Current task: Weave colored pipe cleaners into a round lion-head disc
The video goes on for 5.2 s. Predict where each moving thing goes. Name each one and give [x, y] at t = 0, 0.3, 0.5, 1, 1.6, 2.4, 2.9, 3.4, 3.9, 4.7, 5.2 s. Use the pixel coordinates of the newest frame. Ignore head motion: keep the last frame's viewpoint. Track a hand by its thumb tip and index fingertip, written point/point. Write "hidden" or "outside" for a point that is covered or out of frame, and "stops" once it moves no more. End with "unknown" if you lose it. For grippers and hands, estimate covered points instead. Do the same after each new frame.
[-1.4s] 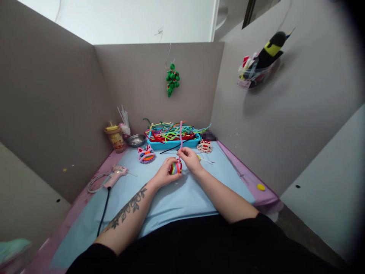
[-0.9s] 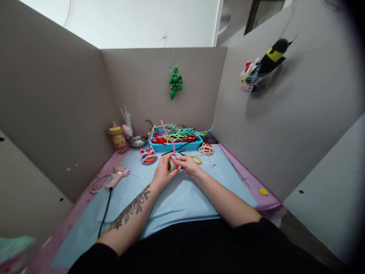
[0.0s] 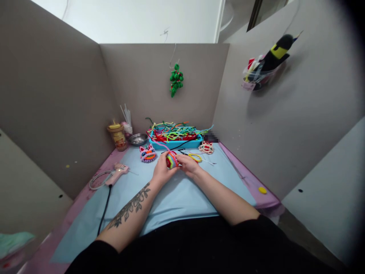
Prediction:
rainbow woven pipe cleaner disc: [172, 161] [170, 159] [170, 159] [172, 160] [170, 160] [171, 160] [170, 159] [175, 165] stops
pink pipe cleaner: [165, 147] [160, 148] [161, 150] [164, 154] [163, 153] [164, 153] [160, 146] [157, 156] [156, 173] [157, 174] [154, 161]
left hand: [179, 168]/[170, 152] [177, 166]/[167, 151] [176, 164]/[167, 152] [171, 157]/[169, 153] [170, 157]/[168, 154] [171, 156]/[169, 154] [173, 164]/[170, 152] [171, 163]/[171, 158] [172, 167]/[171, 163] [174, 167]/[172, 163] [170, 159]/[168, 160]

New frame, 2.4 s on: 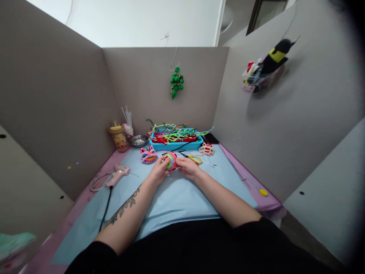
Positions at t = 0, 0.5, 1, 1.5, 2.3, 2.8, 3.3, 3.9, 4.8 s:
rainbow woven pipe cleaner disc: [171, 161] [171, 161] [175, 166] [177, 167] [178, 168] [176, 167] [178, 168] [174, 164] [174, 165]
pink pipe cleaner: [164, 155] [161, 148] [158, 157] [156, 174] [158, 175] [155, 163] [157, 162] [151, 162] [150, 163]
left hand: [171, 157]/[170, 156] [173, 165]/[170, 154] [171, 165]/[172, 159] [173, 169]/[171, 164] [175, 169]/[173, 165] [170, 161]/[169, 161] [173, 162]/[167, 165] [170, 160]/[163, 162] [169, 160]/[162, 160]
right hand: [175, 160]/[174, 163] [177, 160]/[175, 157] [179, 162]/[181, 157] [180, 161]/[181, 157] [179, 163]/[181, 158] [177, 162]/[181, 158] [178, 161]/[181, 157] [179, 159]/[180, 156] [175, 167]/[176, 160]

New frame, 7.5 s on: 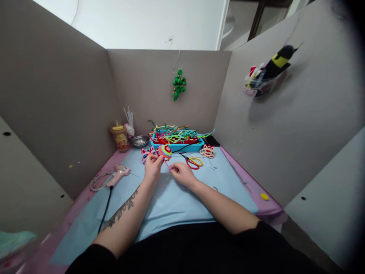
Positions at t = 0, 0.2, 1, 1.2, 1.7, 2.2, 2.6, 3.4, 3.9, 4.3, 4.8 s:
rainbow woven pipe cleaner disc: [165, 152] [163, 155] [169, 158] [171, 159] [172, 160] [172, 159] [174, 157] [176, 161] [183, 169] [179, 166] [175, 161]
pink pipe cleaner: [168, 165] [169, 165] [170, 164] [171, 165] [173, 166] [173, 165] [171, 161] [175, 170] [185, 162] [178, 155] [179, 153]
left hand: [163, 156]/[156, 158] [161, 156]/[155, 159] [169, 160]/[162, 160] [170, 160]/[162, 160] [172, 161]/[164, 162] [171, 161]/[164, 161] [171, 160]/[164, 157] [178, 165]/[172, 161] [183, 174]/[180, 170] [180, 168]/[175, 164] [177, 165]/[170, 161]
right hand: [171, 171]/[170, 172] [173, 169]/[170, 166] [171, 169]/[170, 170] [171, 171]/[172, 170] [176, 170]/[177, 172] [176, 169]/[177, 171] [173, 168]/[174, 170] [179, 161]/[175, 161] [191, 151]/[188, 152] [187, 153]/[186, 150] [178, 164]/[178, 166]

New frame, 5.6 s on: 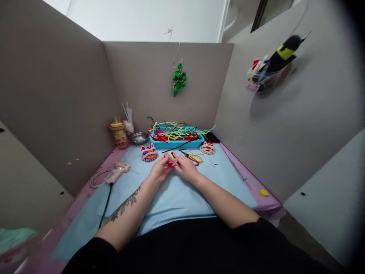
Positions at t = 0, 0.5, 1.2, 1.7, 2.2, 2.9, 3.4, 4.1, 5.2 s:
rainbow woven pipe cleaner disc: [171, 158] [171, 156] [170, 153] [171, 153] [167, 153] [165, 153] [168, 154] [167, 153] [170, 152]
pink pipe cleaner: [169, 160] [168, 156] [165, 155] [167, 166] [170, 159] [174, 159] [176, 161] [180, 157] [186, 160]
left hand: [170, 156]/[170, 156] [174, 159]/[173, 157] [169, 155]/[167, 155] [171, 156]/[169, 155] [169, 156]/[165, 156] [164, 155]/[163, 154] [169, 156]/[167, 155] [168, 155]/[165, 155] [170, 156]/[168, 156]
right hand: [175, 165]/[173, 166] [176, 164]/[174, 165] [172, 161]/[176, 152] [174, 159]/[178, 152] [175, 163]/[176, 153] [174, 160]/[175, 157] [173, 162]/[172, 162] [174, 159]/[174, 160] [175, 156]/[176, 160]

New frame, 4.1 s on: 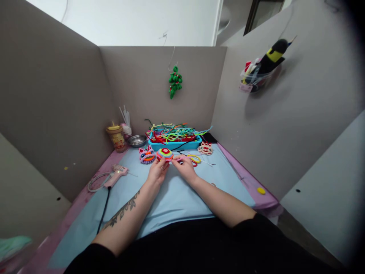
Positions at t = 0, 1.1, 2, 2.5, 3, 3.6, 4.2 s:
rainbow woven pipe cleaner disc: [165, 155] [168, 154] [167, 156] [167, 154] [171, 157] [174, 160] [164, 160]
pink pipe cleaner: [178, 158] [184, 161] [188, 156] [188, 156] [180, 163] [179, 167] [171, 164]
left hand: [167, 156]/[163, 157] [169, 158]/[167, 158] [168, 158]/[167, 158] [171, 159]/[168, 157] [170, 159]/[171, 156] [172, 162]/[171, 157] [164, 158]/[163, 157]
right hand: [173, 160]/[173, 162] [173, 158]/[175, 162] [175, 157]/[175, 160] [175, 158]/[176, 160] [183, 150]/[181, 150] [179, 157]/[178, 150] [172, 164]/[171, 163]

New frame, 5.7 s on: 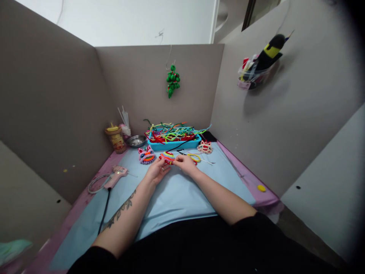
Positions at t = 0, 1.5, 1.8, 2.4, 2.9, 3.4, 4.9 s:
right hand: [173, 162]/[175, 165] [173, 164]/[173, 166] [172, 164]/[173, 166] [172, 163]/[167, 158] [172, 163]/[167, 159] [174, 162]/[172, 162] [169, 163]/[171, 164]

